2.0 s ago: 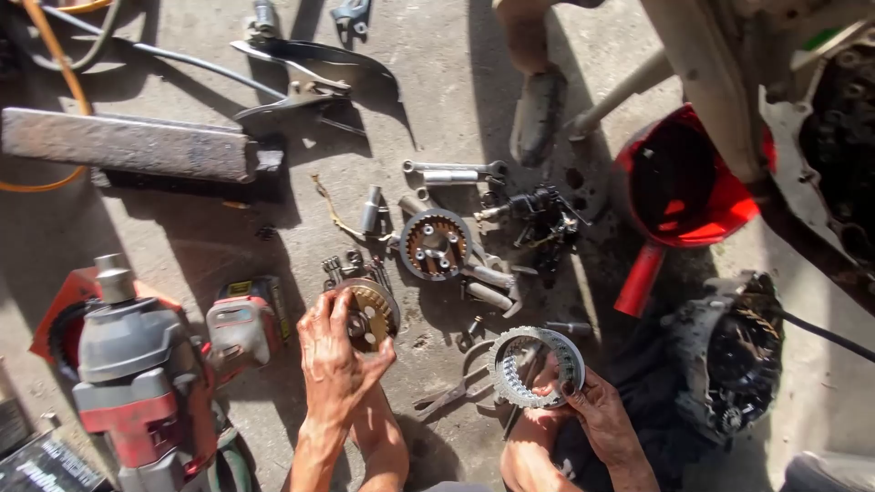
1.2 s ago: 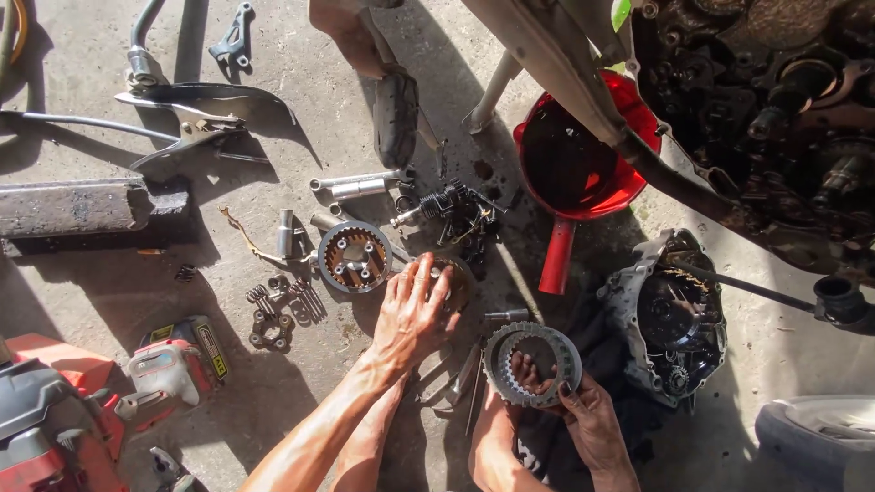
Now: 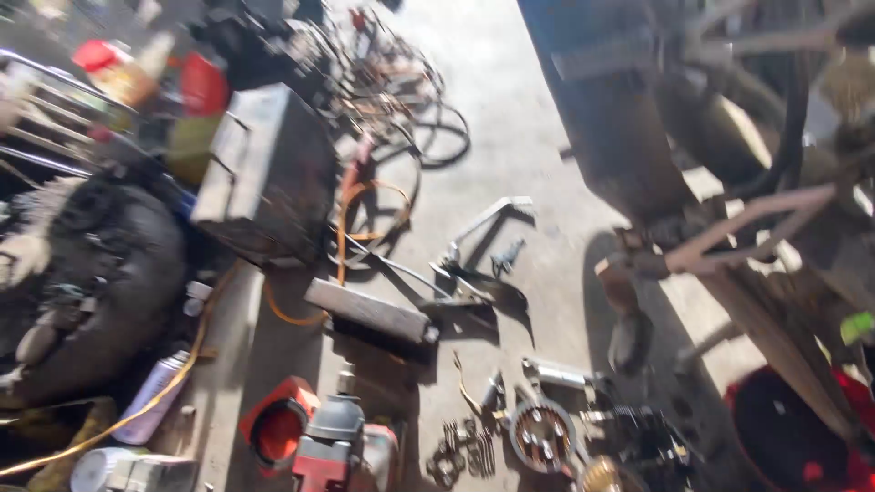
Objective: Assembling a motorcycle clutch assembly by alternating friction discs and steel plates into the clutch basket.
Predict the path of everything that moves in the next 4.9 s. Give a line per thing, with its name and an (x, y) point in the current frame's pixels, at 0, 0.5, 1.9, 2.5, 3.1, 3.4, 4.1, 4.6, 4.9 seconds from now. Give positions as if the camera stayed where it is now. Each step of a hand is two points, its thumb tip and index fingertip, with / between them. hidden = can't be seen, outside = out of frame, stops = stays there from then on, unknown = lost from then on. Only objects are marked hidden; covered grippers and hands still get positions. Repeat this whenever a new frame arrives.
stack of clutch plates: (520, 436) (538, 482) (395, 367) (471, 373) (511, 375) (572, 401) (570, 367) stops
steel clutch plate: hidden hidden hidden hidden hidden (481, 344) (504, 323) stops

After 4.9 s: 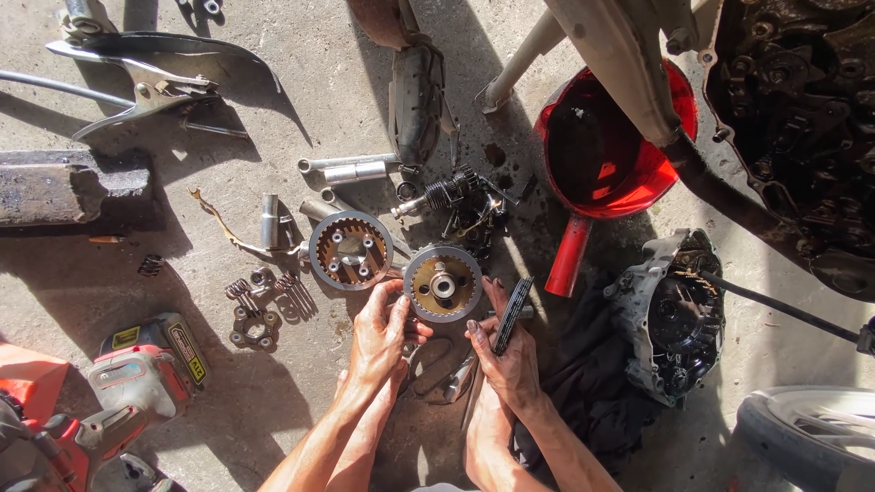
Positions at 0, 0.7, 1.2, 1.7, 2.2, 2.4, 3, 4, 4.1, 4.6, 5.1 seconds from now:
stack of clutch plates: (511, 317) (501, 362) (438, 337) (378, 335) (381, 336) (411, 348) (515, 327) (547, 327) (547, 326) (545, 328) (540, 331)
steel clutch plate: hidden hidden hidden hidden hidden hidden (427, 347) (446, 276) stops
left hand: (405, 296)/(409, 288) (449, 358)/(450, 311) (410, 336)/(412, 315) (357, 335)/(359, 318) (359, 336)/(361, 321) (385, 341)/(388, 324) (411, 341)/(406, 336) (466, 317)/(434, 250) (470, 312)/(431, 253) (473, 310)/(429, 261) (477, 339)/(452, 288)
right hand: (475, 327)/(496, 282) (504, 388)/(492, 394) (478, 347)/(485, 339) (483, 300)/(481, 279) (489, 285)/(490, 257) (471, 348)/(453, 316) (517, 352)/(509, 342) (548, 350)/(536, 344) (549, 349)/(538, 341) (545, 348)/(532, 346) (544, 363)/(521, 353)

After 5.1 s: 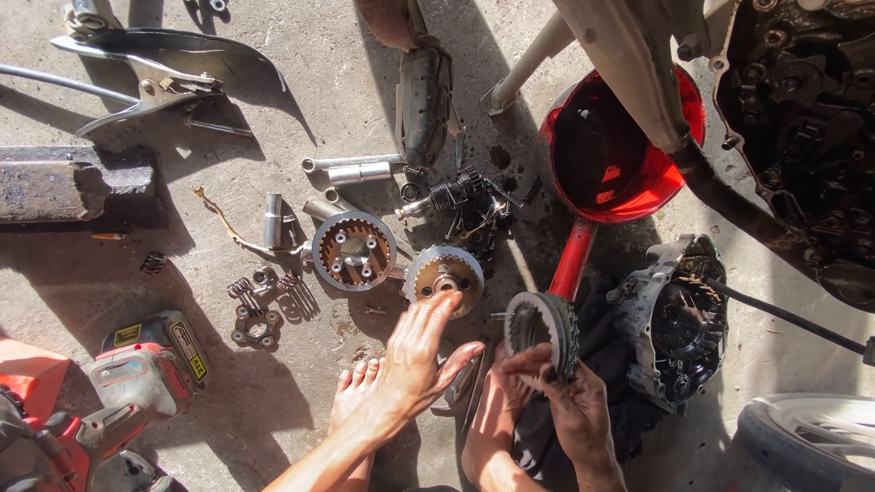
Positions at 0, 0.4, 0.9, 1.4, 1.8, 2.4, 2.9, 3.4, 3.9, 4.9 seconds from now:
stack of clutch plates: (541, 338) (456, 353) (409, 320) (376, 335) (387, 342) (468, 334) (537, 352) (546, 371) (538, 370) (537, 366)
steel clutch plate: hidden hidden hidden hidden hidden hidden (453, 335) (447, 286) stops
left hand: (478, 344)/(454, 292) (426, 352)/(436, 334) (379, 330)/(381, 315) (351, 346)/(348, 323) (363, 353)/(362, 331) (424, 332)/(420, 323) (410, 329)/(410, 326) (414, 296)/(416, 302) (415, 298)/(416, 298) (470, 331)/(465, 318)
right hand: (546, 370)/(522, 360) (495, 357)/(475, 339) (471, 317)/(472, 304) (488, 287)/(487, 269) (494, 300)/(492, 274) (492, 360)/(490, 345) (552, 372)/(546, 367) (553, 401)/(544, 379) (545, 402)/(532, 385) (545, 399)/(532, 382)

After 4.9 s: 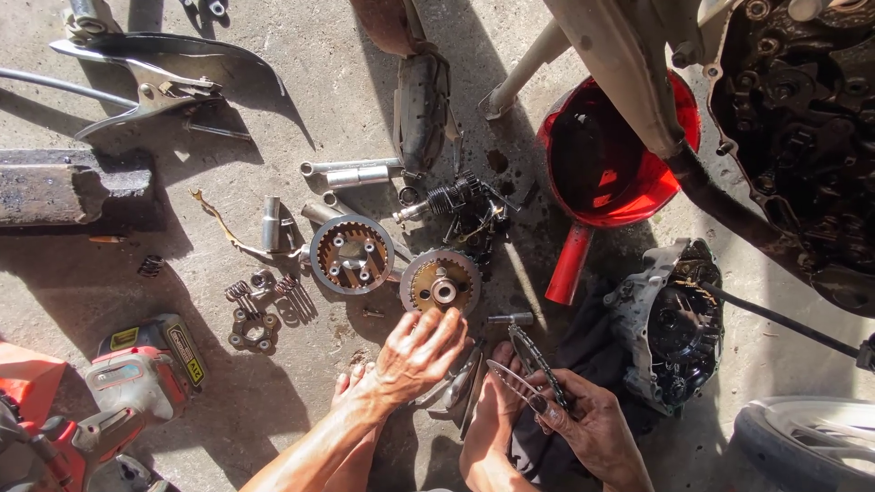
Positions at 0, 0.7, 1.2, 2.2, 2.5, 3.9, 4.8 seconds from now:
stack of clutch plates: (532, 370) (530, 371) (532, 371) (531, 370) (532, 369) (362, 337) (389, 352)
steel clutch plate: hidden hidden hidden hidden hidden (285, 359) (313, 362)
left hand: (464, 335)/(459, 322) (460, 323)/(434, 268) (469, 310)/(435, 273) (473, 318)/(438, 273) (471, 323)/(438, 275) (346, 363)/(339, 365) (370, 380)/(372, 376)
right hand: (539, 403)/(526, 386) (536, 400)/(524, 385) (538, 402)/(525, 386) (538, 399)/(524, 384) (539, 400)/(526, 383) (485, 303)/(479, 289) (477, 301)/(480, 282)

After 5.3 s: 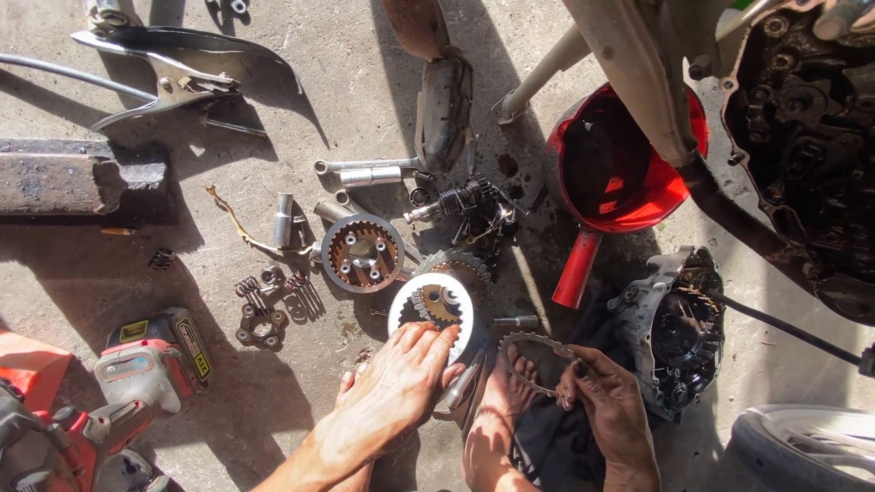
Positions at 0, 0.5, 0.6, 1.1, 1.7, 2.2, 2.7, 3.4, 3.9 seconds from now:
steel clutch plate: (431, 316) (455, 292) stops
left hand: (459, 369)/(453, 331) (427, 276)/(431, 277) (428, 276)/(428, 277) (476, 322)/(443, 272) stops
right hand: (575, 369)/(558, 348) (567, 369)/(549, 353) (565, 369)/(549, 351) (556, 370)/(541, 350) stops

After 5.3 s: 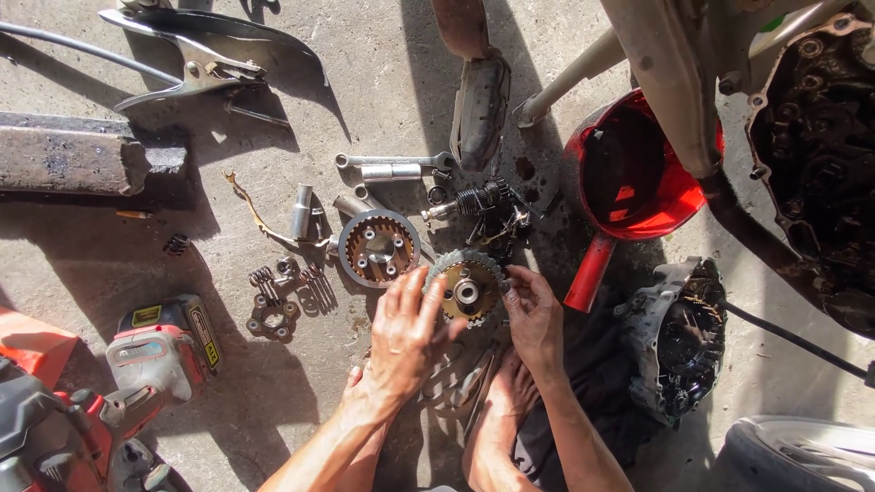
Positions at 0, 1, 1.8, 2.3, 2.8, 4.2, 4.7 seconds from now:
bronze clutch hub: (465, 291) (494, 336) (500, 380) (495, 366) (507, 397) (529, 362) (540, 365)
clutch pressure plate with four posts: (379, 249) (379, 249) (379, 249) (379, 249) (379, 249) (474, 333) (511, 359)
left hand: (464, 321)/(445, 278) (510, 402)/(498, 285) (511, 450)/(512, 329) (512, 431)/(511, 319) (439, 418)/(443, 358) (451, 382)/(447, 354) (472, 399)/(496, 374)
right hand: (508, 289)/(509, 269) (493, 388)/(527, 322) (518, 428)/(509, 382) (515, 409)/(503, 371) (537, 456)/(505, 338) (546, 419)/(554, 302) (559, 424)/(555, 303)

